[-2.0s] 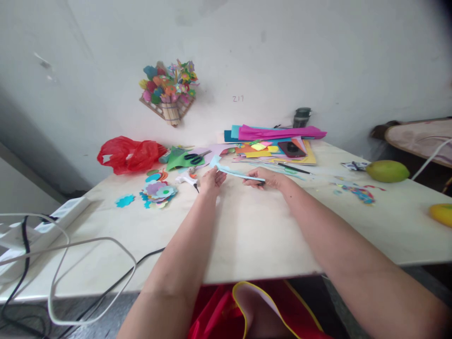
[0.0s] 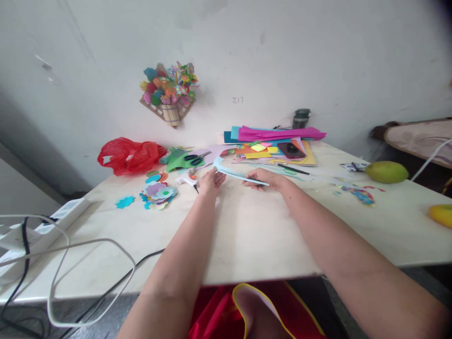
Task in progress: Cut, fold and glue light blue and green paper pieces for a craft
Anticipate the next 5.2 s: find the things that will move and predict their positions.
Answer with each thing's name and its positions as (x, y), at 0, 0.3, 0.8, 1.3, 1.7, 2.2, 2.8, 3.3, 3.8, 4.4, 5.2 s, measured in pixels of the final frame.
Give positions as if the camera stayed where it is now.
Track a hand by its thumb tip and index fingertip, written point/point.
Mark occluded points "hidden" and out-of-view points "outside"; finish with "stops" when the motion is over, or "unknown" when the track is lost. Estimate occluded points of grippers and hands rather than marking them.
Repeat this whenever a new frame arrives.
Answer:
left hand: (217, 167)/(215, 168) (218, 168)/(216, 169) (217, 168)/(216, 169) (215, 169)/(215, 169) (219, 169)/(217, 168) (220, 168)/(218, 168) (218, 169)/(218, 169) (220, 169)/(220, 170) (220, 168)/(219, 169) (224, 169)/(224, 170) (225, 172)/(226, 171)

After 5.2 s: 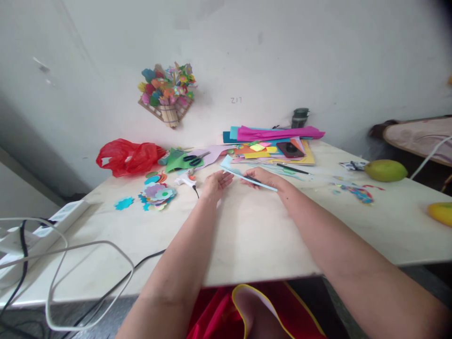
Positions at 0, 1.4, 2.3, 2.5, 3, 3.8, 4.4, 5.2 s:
black-handled scissors: (249, 179) (249, 180) (248, 180) (248, 180) (247, 180) (245, 184) (243, 192) (243, 192)
light blue paper piece: (232, 169) (231, 171) (232, 171) (232, 171) (232, 171) (230, 183) stops
thin light blue paper strip: hidden hidden hidden hidden hidden (242, 174) (227, 192) (236, 197)
left hand: (224, 172)/(225, 171) (226, 175)/(226, 173) (226, 174)/(226, 173) (226, 175)/(226, 173) (226, 175)/(226, 173) (214, 168)/(213, 169) (214, 168)/(214, 168) (224, 167)/(224, 170)
right hand: (241, 183)/(245, 184) (240, 183)/(243, 185) (241, 182)/(243, 185) (242, 182)/(241, 185) (238, 184)/(243, 185) (243, 189)/(244, 185) (241, 187)/(238, 184) (224, 183)/(229, 186)

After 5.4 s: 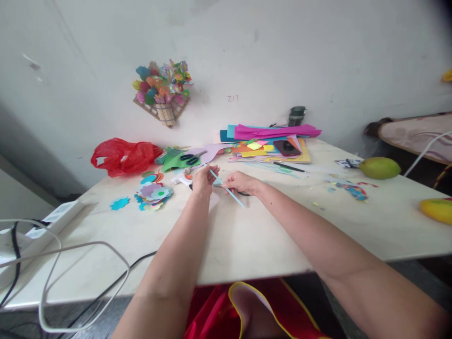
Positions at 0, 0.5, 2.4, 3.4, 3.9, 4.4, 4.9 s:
black-handled scissors: (239, 192) (239, 192) (241, 188) (277, 172) (280, 175) stops
light blue paper piece: (220, 183) (220, 183) hidden (244, 181) (238, 182) stops
thin light blue paper strip: (228, 190) (224, 179) hidden hidden hidden hidden hidden
left hand: (211, 165)/(211, 167) (201, 164)/(203, 165) unknown
right hand: (221, 187)/(226, 190) (236, 185)/(241, 187) (239, 189)/(230, 183) (254, 177)/(249, 173) (248, 180)/(247, 181) stops

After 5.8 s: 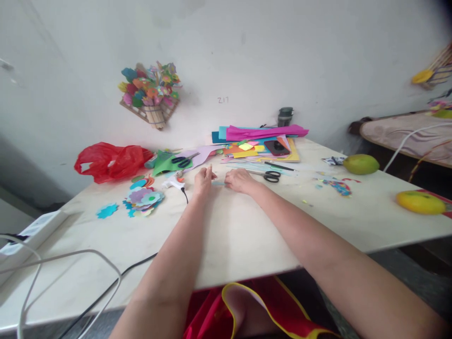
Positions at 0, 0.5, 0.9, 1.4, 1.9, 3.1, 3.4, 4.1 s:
light blue paper piece: (219, 183) (220, 182) (226, 182) (227, 178) (227, 180) (225, 178) (225, 178) (221, 173)
left hand: (211, 166)/(213, 175) (214, 180)/(218, 177) (219, 185)/(220, 182) (224, 182)/(223, 172) (229, 180)/(225, 186) (224, 178)/(225, 174) (223, 178)/(225, 173) (216, 168)/(218, 171)
right hand: (227, 183)/(227, 183) (226, 180)/(225, 182) (234, 182)/(231, 179) (233, 178)/(236, 182) (233, 173)/(233, 174) (233, 174)/(229, 172) (234, 174)/(230, 172) (230, 179)/(227, 176)

